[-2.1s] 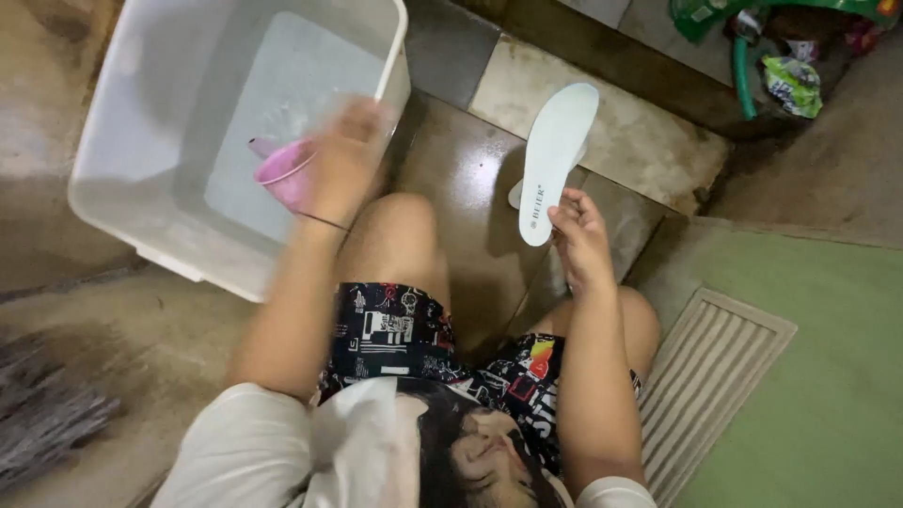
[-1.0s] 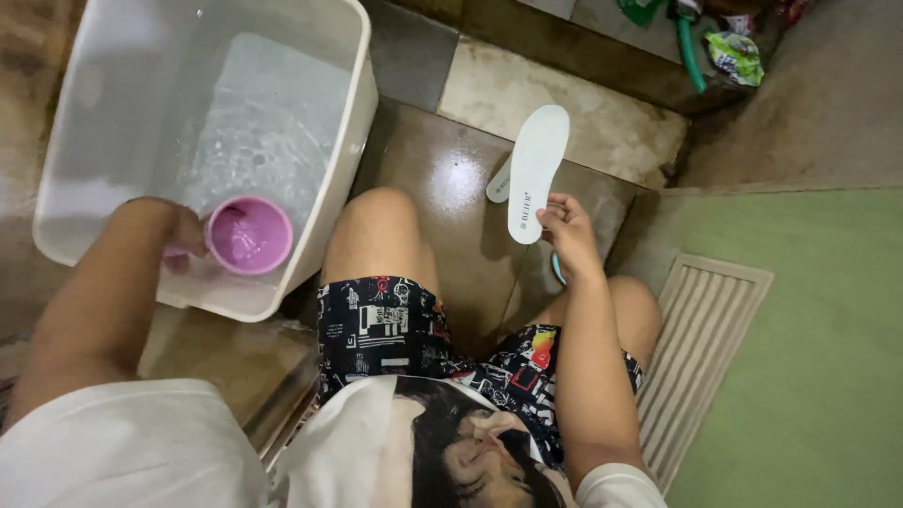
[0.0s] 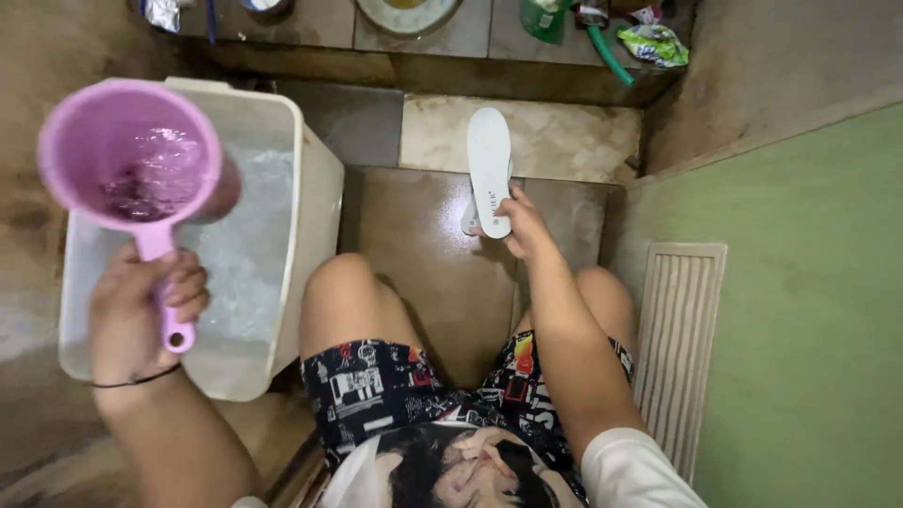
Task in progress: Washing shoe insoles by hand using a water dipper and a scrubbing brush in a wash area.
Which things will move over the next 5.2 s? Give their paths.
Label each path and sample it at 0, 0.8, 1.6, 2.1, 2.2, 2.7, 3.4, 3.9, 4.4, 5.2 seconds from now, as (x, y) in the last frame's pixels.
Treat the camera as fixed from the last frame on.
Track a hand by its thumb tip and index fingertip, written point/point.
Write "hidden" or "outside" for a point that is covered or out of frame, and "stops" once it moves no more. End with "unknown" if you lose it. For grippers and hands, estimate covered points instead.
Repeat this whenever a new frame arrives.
pink plastic water dipper: (141, 162) (441, 216) (426, 206) (441, 196) (455, 196) (272, 142) (249, 253) (182, 204) (389, 165) (449, 214)
white insole with blue underside: (490, 171) (486, 184) (475, 193) (492, 197) (496, 202) (492, 205) (488, 208) (484, 197) (491, 199) (483, 237)
left hand: (178, 265)/(171, 239) (452, 265)/(440, 261) (441, 258)/(432, 251) (451, 275)/(448, 259) (456, 276)/(454, 259) (341, 228)/(311, 205) (262, 271)/(272, 276) (218, 280)/(217, 287) (379, 241)/(378, 240) (433, 268)/(425, 267)
right hand: (497, 214)/(491, 187) (480, 190)/(474, 202) (475, 228)/(481, 194) (484, 200)/(483, 200) (492, 181)/(487, 190) (510, 181)/(482, 200) (496, 183)/(478, 204) (503, 175)/(463, 190) (517, 167)/(479, 182) (492, 198)/(483, 182)

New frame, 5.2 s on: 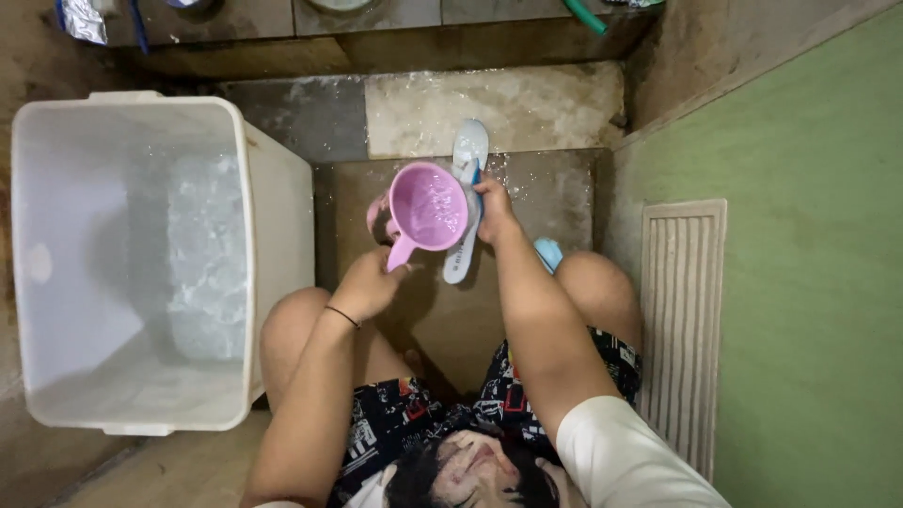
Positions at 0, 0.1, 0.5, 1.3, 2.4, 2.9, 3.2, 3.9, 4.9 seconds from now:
pink plastic water dipper: (422, 209) (424, 212) (421, 212) (413, 208) (408, 195) (408, 185) (413, 184) (415, 183) (421, 174)
white insole with blue underside: (467, 229) (470, 228) (470, 236) (468, 233) (461, 204) (478, 161) (480, 168) (490, 152) (473, 163)
left hand: (410, 268)/(404, 268) (412, 271)/(405, 271) (411, 273)/(402, 271) (412, 265)/(402, 266) (406, 257)/(398, 258) (407, 250)/(399, 253) (415, 251)/(406, 253) (415, 250)/(409, 253) (420, 262)/(418, 255)
right hand: (470, 186)/(460, 170) (476, 168)/(458, 173) (466, 171)/(463, 185) (454, 188)/(448, 194) (451, 210)/(461, 188) (464, 185)/(475, 165) (476, 167)/(466, 175) (491, 161)/(470, 190) (456, 173)/(458, 188)

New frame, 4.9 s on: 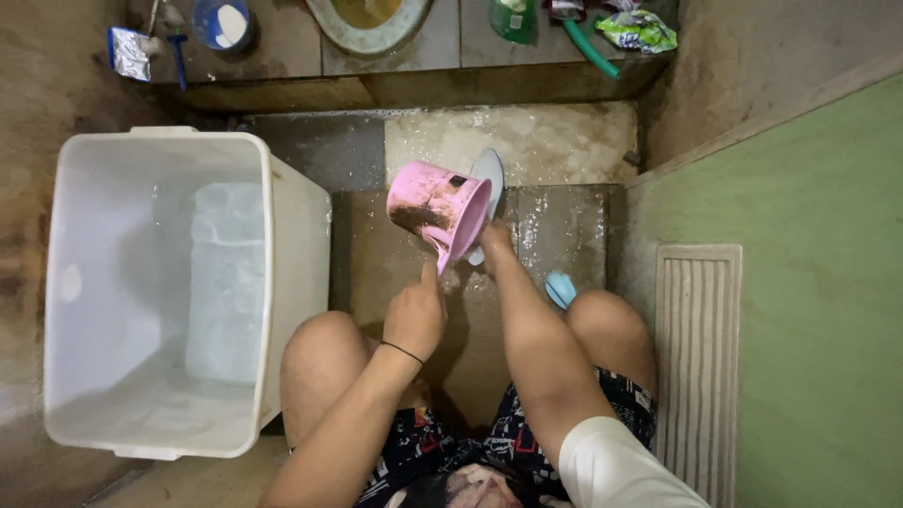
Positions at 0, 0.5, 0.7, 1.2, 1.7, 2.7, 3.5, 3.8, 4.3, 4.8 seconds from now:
pink plastic water dipper: (439, 209) (440, 209) (443, 202) (449, 177) (121, 269) (177, 260) (374, 184) (424, 224) (430, 232) (432, 237)
white insole with blue underside: (490, 198) (491, 196) (494, 194) (480, 234) (468, 208) (473, 217) (498, 186) stops
left hand: (435, 295)/(434, 287) (434, 296)/(434, 276) (431, 298)/(435, 283) (439, 282)/(431, 253) (204, 313)/(196, 314) (191, 304)/(195, 304) (367, 265)/(373, 270) (413, 285)/(415, 292) (421, 292)/(413, 294) (419, 303)/(412, 305)
right hand: (472, 206)/(473, 221) (485, 201)/(471, 214) (483, 200)/(479, 212) (493, 193)/(477, 206) (475, 199)/(473, 199) (482, 201)/(481, 201) (512, 191)/(482, 213) (501, 193)/(486, 209) (481, 208)/(480, 212) (492, 187)/(480, 207)

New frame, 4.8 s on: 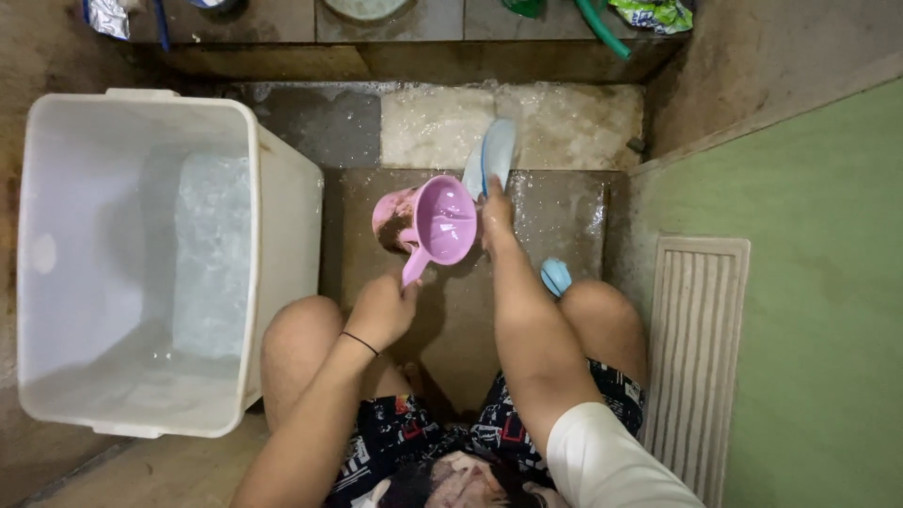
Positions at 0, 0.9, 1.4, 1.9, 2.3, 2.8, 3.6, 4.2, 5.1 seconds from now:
pink plastic water dipper: (429, 220) (411, 209) (406, 201) (411, 198) (412, 186) (413, 172) (411, 161) (428, 150) (192, 296)
white insole with blue underside: (494, 171) (483, 178) (478, 184) (475, 173) (474, 176) (475, 175) (450, 210) (461, 222) (457, 219)
left hand: (413, 287)/(406, 290) (410, 276)/(401, 285) (408, 274)/(398, 283) (410, 274)/(400, 284) (410, 274)/(401, 282) (411, 271)/(404, 280) (409, 262)/(401, 275) (401, 279)/(401, 240) (216, 340)/(218, 345)
right hand: (492, 171)/(479, 190) (475, 186)/(471, 204) (475, 182)/(466, 198) (477, 181)/(467, 202) (468, 183)/(457, 201) (474, 173)/(446, 187) (462, 210)/(450, 183) (497, 164)/(464, 181) (458, 180)/(460, 171)

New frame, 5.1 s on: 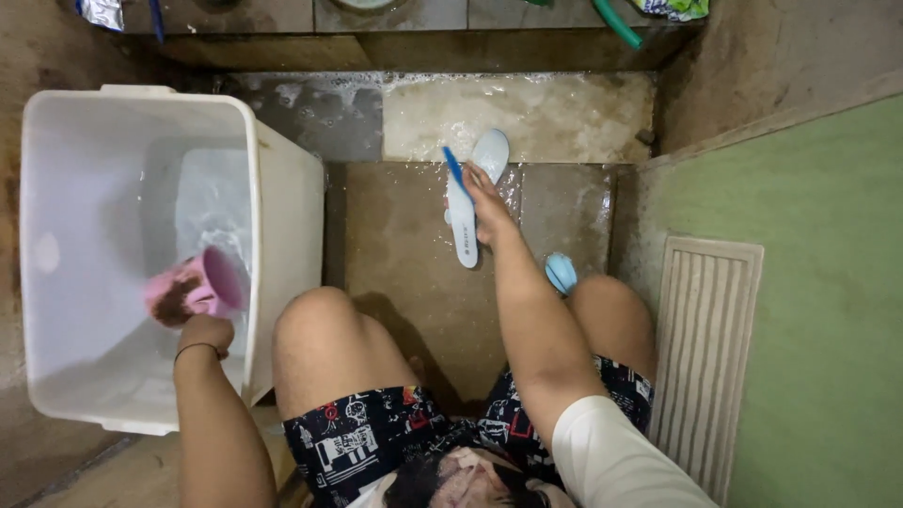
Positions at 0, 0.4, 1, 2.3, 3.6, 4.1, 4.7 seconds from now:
pink plastic water dipper: (195, 288) (231, 254) (116, 180) (444, 213) (429, 201) (423, 194) (419, 181)
white insole with blue underside: (461, 209) (463, 218) (465, 218) (489, 224) (480, 217) (481, 193) (490, 165)
left hand: (220, 332)/(223, 336) (252, 278)/(250, 284) (131, 278)/(144, 290) (417, 283)/(415, 288) (415, 268)/(407, 270) stops
right hand: (462, 169)/(464, 159) (461, 169)/(447, 176) (501, 153)/(462, 174) (523, 173)/(497, 187) (501, 155)/(484, 171) (479, 191)/(476, 179) (483, 178)/(486, 162)

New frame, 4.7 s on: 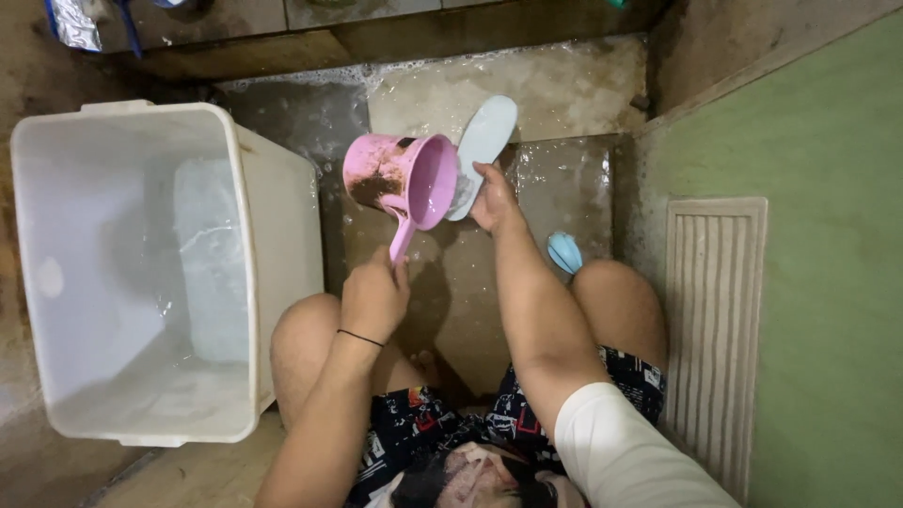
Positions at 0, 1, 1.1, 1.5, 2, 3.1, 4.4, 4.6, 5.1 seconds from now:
pink plastic water dipper: (402, 179) (430, 179) (431, 178) (429, 168) (443, 149) (393, 119) (224, 247) (191, 244) (77, 175)
white insole with blue underside: (478, 155) (499, 158) (501, 155) (496, 142) (500, 148) (504, 159) (507, 149) (502, 139) (495, 130)
left hand: (402, 262)/(394, 270) (423, 262)/(413, 276) (423, 262)/(412, 277) (422, 254)/(415, 268) (426, 258)/(421, 267) (386, 259)/(383, 232) (257, 268)/(248, 278) (202, 271)/(210, 275) (172, 284)/(168, 305)
right hand: (472, 169)/(474, 152) (501, 153)/(479, 176) (507, 156)/(500, 170) (480, 176)/(478, 166) (495, 153)/(479, 174) (516, 155)/(483, 177) (498, 176)/(509, 141) (517, 119)/(479, 139) (521, 106)/(471, 128)

